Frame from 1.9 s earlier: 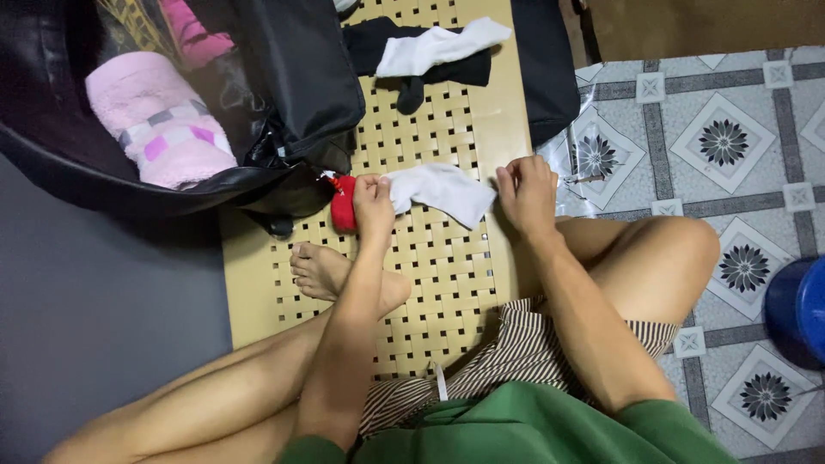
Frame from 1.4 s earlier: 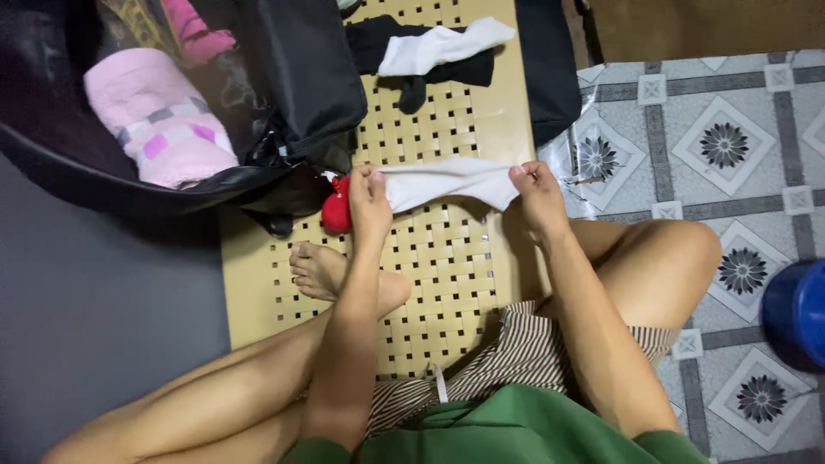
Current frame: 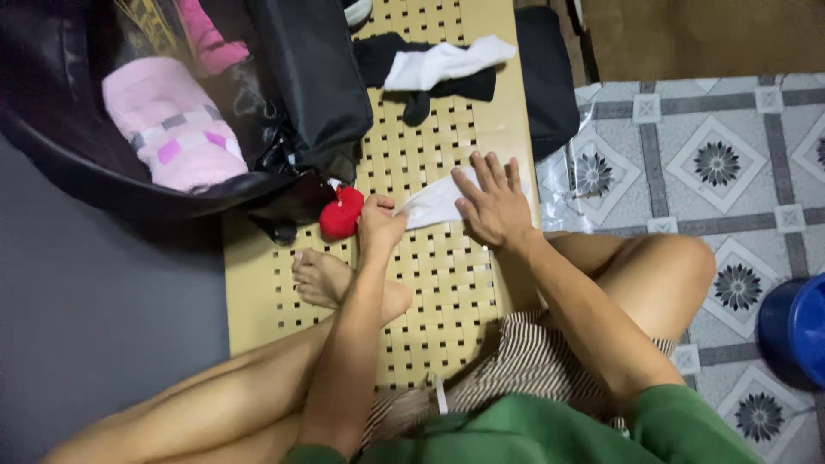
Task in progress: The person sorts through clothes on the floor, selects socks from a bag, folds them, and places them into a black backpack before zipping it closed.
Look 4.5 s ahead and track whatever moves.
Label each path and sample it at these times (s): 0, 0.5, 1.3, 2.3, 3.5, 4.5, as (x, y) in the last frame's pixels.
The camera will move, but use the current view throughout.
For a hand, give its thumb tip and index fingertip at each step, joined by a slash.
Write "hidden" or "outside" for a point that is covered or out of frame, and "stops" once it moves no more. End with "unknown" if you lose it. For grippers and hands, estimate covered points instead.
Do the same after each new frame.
white sock: (442, 200) (493, 143) (493, 143) (493, 143) hidden (463, 187)
white sock: (447, 62) (453, 61) (466, 148) (422, 177) (468, 162) (461, 185)
left hand: (402, 208)/(388, 201) (403, 68)/(384, 75) (444, 180)/(437, 165) (402, 163)/(419, 158) (456, 152)/(447, 150) (398, 213)/(410, 188)
right hand: (460, 198)/(457, 164) (491, 47)/(508, 38) (456, 180)/(465, 186) (460, 165)/(462, 150) (500, 169)/(475, 163) (525, 205)/(528, 187)

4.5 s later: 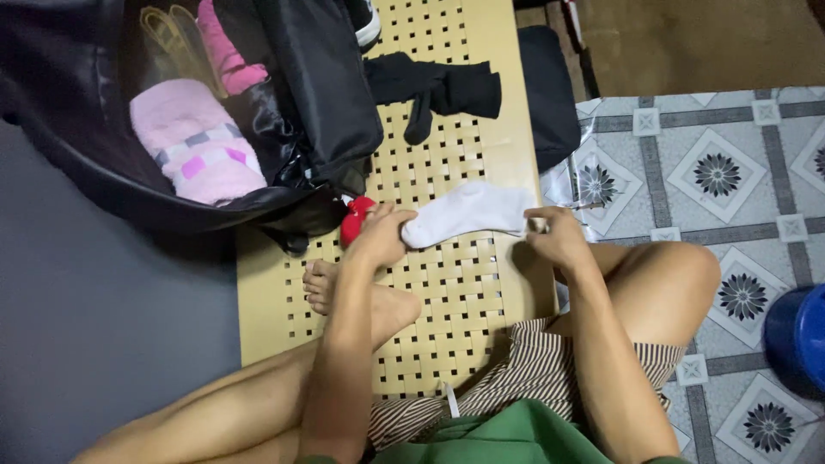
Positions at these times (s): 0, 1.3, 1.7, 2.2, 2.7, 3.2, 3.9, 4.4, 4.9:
white sock: (469, 213) (468, 212) (464, 210) (458, 207) (450, 211) (442, 221) (449, 220) (460, 217) (456, 229)
white sock: (467, 209) (467, 209) (464, 208) (459, 206) (451, 211) (443, 221) (449, 221) (459, 218) (456, 229)
left hand: (405, 235)/(417, 211) (420, 245)/(424, 252) (431, 260)/(430, 248) (418, 252)/(427, 237) (421, 255)/(431, 233) (424, 251)/(408, 256) (440, 230)/(432, 216) (448, 216)/(442, 208) (441, 223)/(440, 218)
right hand: (528, 226)/(531, 209) (435, 274)/(435, 254) (433, 258)/(447, 242) (438, 242)/(444, 237) (437, 245)/(446, 242) (433, 254)/(442, 241) (445, 244)/(458, 229) (451, 226)/(489, 232) (461, 222)/(471, 215)

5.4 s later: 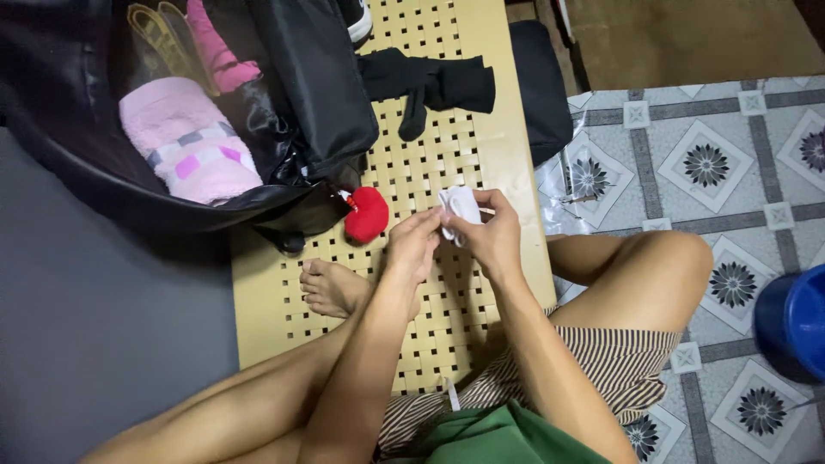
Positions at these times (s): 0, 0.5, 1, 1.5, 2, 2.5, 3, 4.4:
white sock: (460, 210) (453, 205) (454, 211) (443, 198) (266, 113) stops
white sock: (460, 210) (453, 205) (454, 211) (443, 198) (266, 113) stops
black sock: (442, 88) (442, 88) (442, 88) (442, 88) (442, 88) (440, 87) (415, 130) (452, 202)
left hand: (435, 215)/(439, 209) (414, 196)/(433, 194) (429, 193)/(445, 191) (442, 197)/(437, 184) (265, 109)/(226, 125) (361, 207)/(358, 199) (415, 191)/(382, 171) (396, 202)/(389, 205)
right hand: (445, 214)/(467, 199) (473, 199)/(470, 195) (471, 199)/(448, 190) (472, 195)/(469, 189) (494, 212)/(487, 212) (424, 116)/(439, 114) (432, 140)/(438, 137) (467, 213)/(467, 182)

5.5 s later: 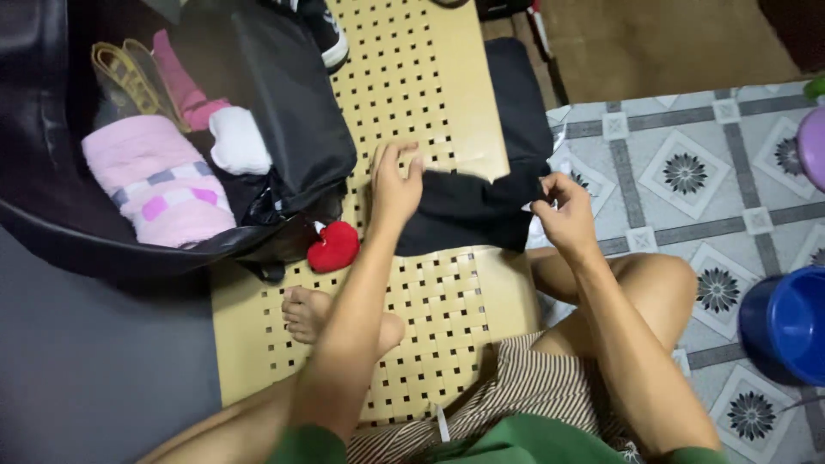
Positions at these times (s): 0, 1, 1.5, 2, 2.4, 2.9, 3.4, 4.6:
black sock: (470, 197) (474, 243) (440, 252) (443, 245) (429, 236) (454, 278) (434, 259) (400, 312)
left hand: (416, 159)/(409, 149) (449, 191)/(457, 195) (413, 227)/(405, 210) (445, 247)/(445, 227) (409, 221)/(390, 210) (438, 249)/(457, 226) (380, 226)/(440, 215) (443, 260)/(442, 238)
right hand: (534, 205)/(538, 201) (493, 214)/(514, 200) (452, 246)/(448, 214) (469, 228)/(466, 210) (457, 231)/(448, 225) (483, 253)/(450, 235) (452, 171)/(443, 187) (453, 270)/(454, 209)

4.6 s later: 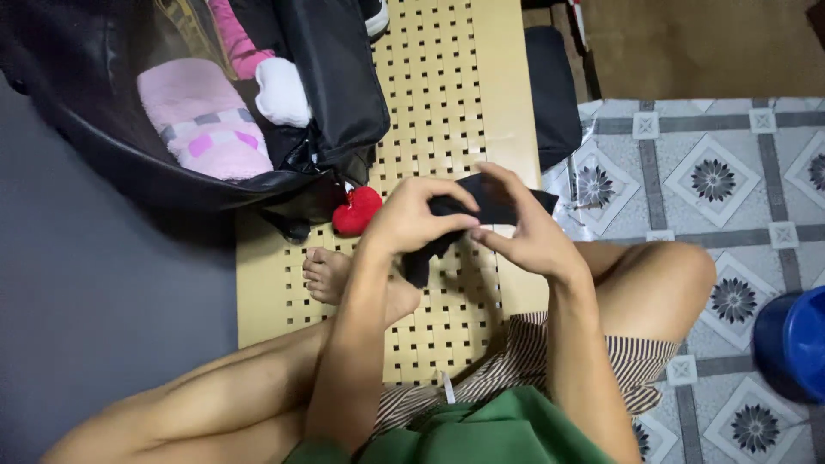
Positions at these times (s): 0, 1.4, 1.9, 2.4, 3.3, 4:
black sock: (496, 204) (496, 204) (496, 204) (496, 204) (486, 178) (489, 194)
black sock: (441, 232) (458, 203) (450, 210) (469, 207) (484, 196) (490, 203)
left hand: (468, 222)/(470, 201) (397, 173)/(394, 166) (395, 232)/(394, 220) (390, 211)/(393, 202) (422, 191)/(424, 184) (418, 225)/(413, 211)
right hand: (478, 232)/(485, 172) (621, 163)/(637, 134) (457, 224)/(469, 224) (550, 189)/(538, 187) (553, 179)/(562, 187) (568, 196)/(571, 186)

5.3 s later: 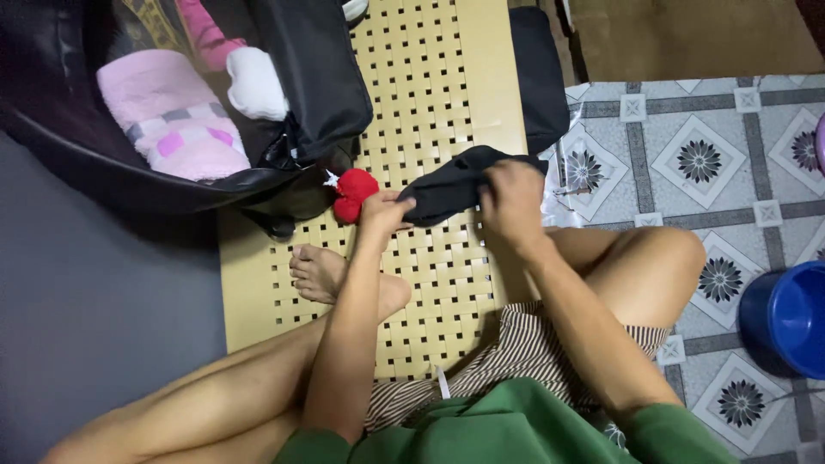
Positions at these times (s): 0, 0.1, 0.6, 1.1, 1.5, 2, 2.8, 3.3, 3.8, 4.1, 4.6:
black sock: (464, 180) (455, 184) (473, 181) (483, 179) (481, 179) (467, 175) (458, 195) (460, 191) stops
black sock: (464, 183) (455, 186) (473, 181) (482, 179) (481, 179) (467, 175) (457, 195) (460, 192) stops
left hand: (412, 200)/(407, 196) (411, 209)/(404, 198) (422, 223)/(416, 230) (433, 229)/(437, 219) (436, 232)/(436, 218) (439, 234)/(445, 214) (426, 210)/(421, 205) (429, 213)/(427, 202) (436, 234)/(446, 207) (448, 222)/(443, 215) (446, 234)/(453, 204)
right hand: (488, 186)/(494, 163) (464, 188)/(469, 160) (429, 248)/(434, 228) (445, 228)/(452, 216) (455, 220)/(463, 219) (446, 218)/(454, 213) (439, 251)/(444, 231) (442, 237)/(448, 219) (450, 225)/(460, 216) (454, 238)/(457, 211) (454, 222)/(461, 208)

